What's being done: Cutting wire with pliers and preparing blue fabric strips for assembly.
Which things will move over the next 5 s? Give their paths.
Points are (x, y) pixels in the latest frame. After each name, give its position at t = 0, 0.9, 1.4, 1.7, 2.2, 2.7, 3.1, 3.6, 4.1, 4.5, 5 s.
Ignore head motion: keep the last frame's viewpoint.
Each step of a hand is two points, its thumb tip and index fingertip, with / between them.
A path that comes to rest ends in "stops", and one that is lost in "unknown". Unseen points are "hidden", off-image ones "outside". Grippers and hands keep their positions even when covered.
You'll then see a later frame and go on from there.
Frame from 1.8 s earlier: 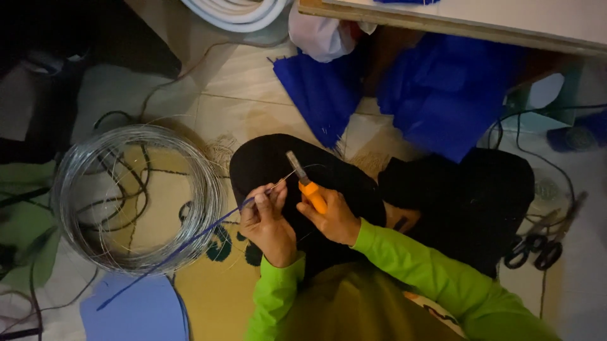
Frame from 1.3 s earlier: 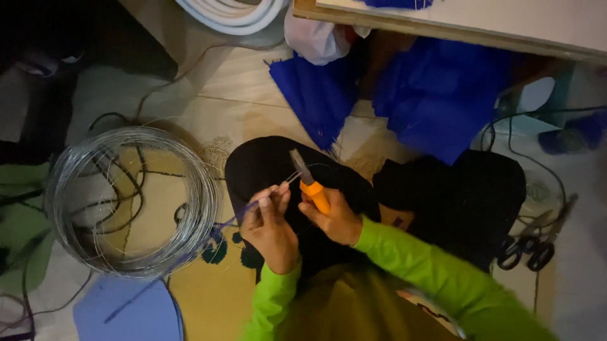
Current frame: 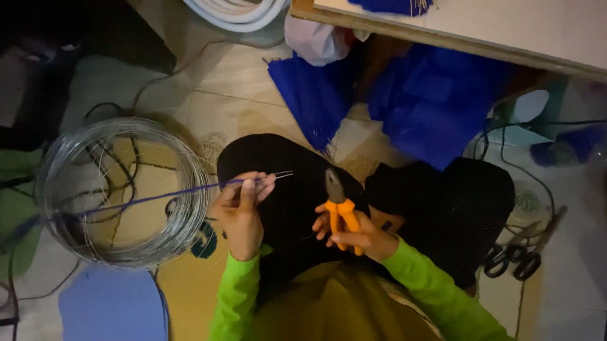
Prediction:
orange-handled pliers: (339, 205) (360, 243) (348, 193) (351, 173) (339, 162) (342, 163) stops
thin blue fabric-wrapped stem: (152, 198) (169, 143) (238, 119) (244, 91) (245, 91) (302, 110) outside outside stops
short straight piece of silver wire: (204, 189) (218, 156) (261, 133) (269, 109) (260, 97) (290, 104) (296, 103) (284, 100) (333, 101) (350, 86) (355, 87)
left hand: (250, 181)/(256, 175) (268, 167)/(271, 158) (301, 154)/(305, 148) (317, 146)/(321, 140) (319, 146)/(324, 145) (321, 156)/(328, 159) (322, 157)/(330, 154) (323, 155)/(327, 158) (331, 170)/(333, 172) (333, 173)/(338, 169) (330, 175)/(339, 167)
right hand: (336, 238)/(320, 210) (373, 260)/(348, 230) (345, 206)/(348, 182) (351, 181)/(352, 169) (341, 165)/(340, 152) (321, 144)/(320, 143) outside (384, 29)/(378, 20) (321, 72)/(321, 39) (350, 45)/(328, 50) (365, 49)/(336, 54)

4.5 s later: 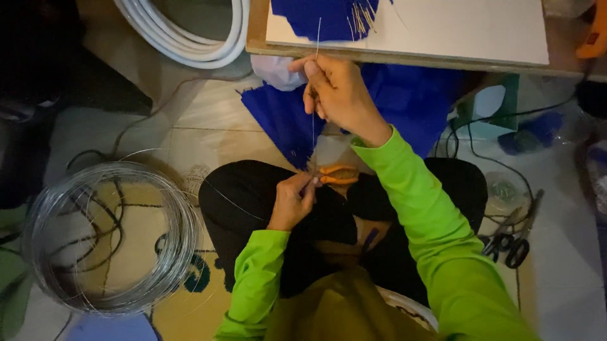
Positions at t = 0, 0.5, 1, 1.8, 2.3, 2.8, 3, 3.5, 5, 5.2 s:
short straight piece of silver wire: (315, 99) (319, 100) (409, 135) (439, 146) (447, 138) (430, 140) (400, 150) (369, 155) (342, 195) (342, 199)
long curved strand of silver wire: (231, 202) (231, 202) (231, 202) (234, 183) (236, 172) (256, 180) (262, 190) (288, 136) (245, 233) (245, 234)
left hand: (313, 181)/(317, 177) (311, 183)/(319, 175) (332, 204)/(325, 199) (330, 184)/(331, 184) (307, 188)/(302, 186) (305, 198)/(301, 197) (327, 202)/(326, 203) (283, 150)/(292, 147) (324, 212)/(328, 218) (327, 209)/(333, 212)
right hand: (306, 65)/(289, 71) (318, 67)/(295, 74) (402, 100)/(395, 80) (440, 131)/(418, 135) (457, 123)/(430, 128) (432, 132)/(410, 132) (400, 145)/(381, 145) (367, 150)/(359, 138) (357, 137)/(341, 132) (352, 145)/(342, 143)

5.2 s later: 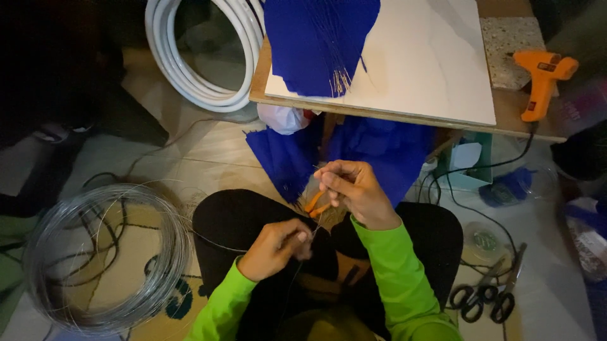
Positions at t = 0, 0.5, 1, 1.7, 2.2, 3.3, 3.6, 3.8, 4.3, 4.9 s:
short straight piece of silver wire: (315, 225) (319, 218) (319, 242) (317, 243) (314, 235) (319, 228) (322, 229) (323, 230) (324, 233) (324, 235)
long curved strand of silver wire: (223, 246) (227, 246) (226, 256) (225, 265) (227, 273) (227, 280) (230, 279) (231, 280) stops
left hand: (303, 235)/(308, 238) (316, 229)/(325, 231) (312, 251)/(321, 268) (310, 252)/(320, 268) (306, 242)/(317, 255) (313, 236)/(326, 244) (314, 238)/(328, 247) (315, 239)/(329, 249) (316, 243)/(328, 256) (315, 243)/(323, 261)
right hand: (323, 177)/(317, 175) (337, 185)/(326, 184) (331, 218)/(326, 211) (326, 216)/(327, 208) (326, 208)/(327, 202) (328, 207)/(323, 193) (332, 208)/(328, 197) (332, 207)/(327, 195) (334, 209)/(327, 197) (337, 211)/(327, 200)

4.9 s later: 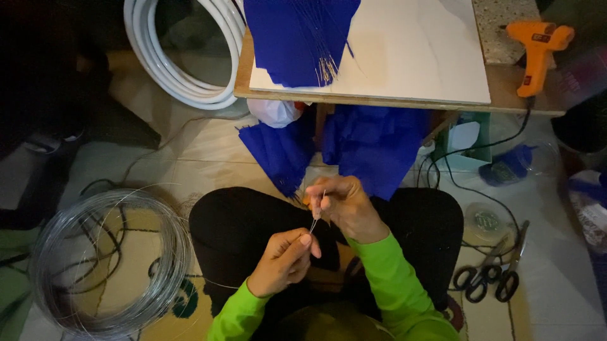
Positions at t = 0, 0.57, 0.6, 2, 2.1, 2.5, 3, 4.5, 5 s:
short straight piece of silver wire: (312, 228) (311, 225) (311, 223) (293, 196) (296, 188) (298, 169) (303, 155) (139, 81) (210, 104)
long curved strand of silver wire: (220, 284) (220, 287) (220, 287) (217, 261) (212, 261) (209, 244) (203, 241) (220, 211) (270, 225)
left hand: (305, 236)/(315, 254) (303, 235)/(315, 245) (302, 234)/(315, 241) (288, 205)/(300, 213) (286, 212)/(298, 219) (276, 195)/(286, 200) (266, 201)/(272, 194) (132, 77)/(149, 85) (225, 119)/(238, 126)
right hand: (322, 203)/(312, 192) (316, 208)/(319, 203) (316, 206)/(318, 202) (307, 154)/(299, 169) (315, 137)/(311, 148) (334, 113)/(323, 123) (353, 86)/(343, 93) (233, 161)/(227, 131) (277, 172)/(271, 159)

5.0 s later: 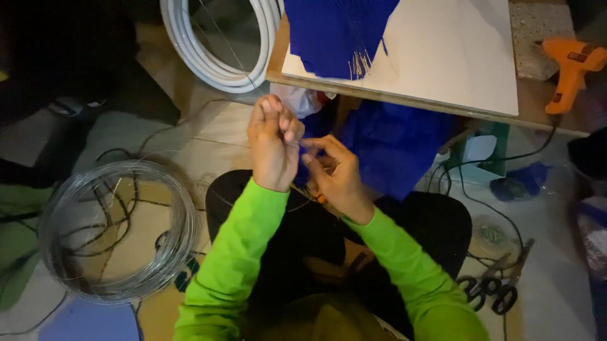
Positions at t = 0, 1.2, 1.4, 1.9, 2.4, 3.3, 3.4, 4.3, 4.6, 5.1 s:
orange-handled pliers: (320, 197) (319, 195) (321, 197) (340, 200) (312, 222) (313, 201) (312, 198) (308, 212) (310, 216) (338, 198)
short straight piece of silver wire: (251, 81) (239, 180) (228, 165) (220, 164) (224, 191) (235, 212) (233, 214) (240, 205) (241, 206) (217, 204)
long curved strand of silver wire: (294, 208) (287, 228) (290, 223) (288, 201) (291, 185) (237, 228) (235, 228) (227, 256) (227, 256) (283, 227)
left hand: (263, 98)/(275, 105) (278, 180)/(280, 180) (273, 174)/(275, 176) (259, 145)/(261, 144) (267, 177)/(268, 175) (278, 203)/(280, 201) (281, 205)/(283, 203) (277, 217)/(280, 215) (277, 220)/(280, 220) (255, 204)/(257, 201)
right hand: (305, 157)/(301, 144) (320, 186)/(314, 185) (327, 198)/(325, 192) (343, 214)/(345, 202) (316, 248)/(315, 241) (297, 220)/(306, 223) (296, 216)/(307, 221) (288, 229)/(304, 232) (295, 234)/(314, 238) (323, 214)/(338, 222)

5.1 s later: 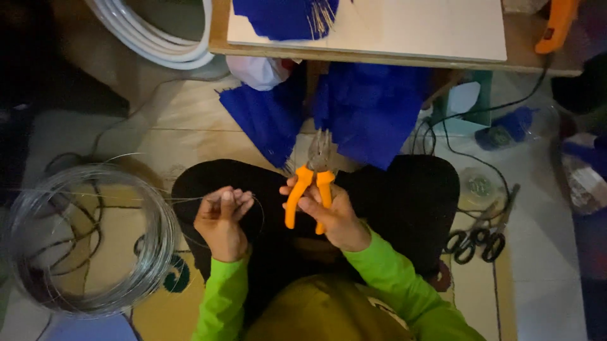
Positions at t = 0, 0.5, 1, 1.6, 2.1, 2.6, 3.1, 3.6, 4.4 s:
orange-handled pliers: (315, 177) (294, 188) (280, 201) (275, 192) (275, 191) (273, 192) (274, 193) (276, 195) (285, 200)
short straight piece of silver wire: (180, 200) (155, 175) (183, 181) (191, 207) (197, 215) (198, 217) (204, 219) (209, 225) (217, 232)
long curved strand of silver wire: (261, 213) (265, 191) (193, 213) (190, 215) (193, 214) (193, 213) (197, 213) (202, 221) (207, 223)
left hand: (225, 193)/(228, 189) (223, 153)/(224, 151) (226, 157)/(227, 154) (231, 174)/(234, 170) (235, 181)/(238, 178) (235, 182)/(237, 181) (237, 185)/(241, 182) (241, 192)/(245, 189) (251, 197)/(254, 197)
right hand: (300, 198)/(317, 204) (297, 227)/(297, 214) (299, 242)/(282, 221) (285, 235)/(274, 215) (287, 234)/(279, 215) (287, 236)/(277, 218) (276, 224)/(274, 214) (266, 221)/(273, 216) (273, 218)/(281, 225)

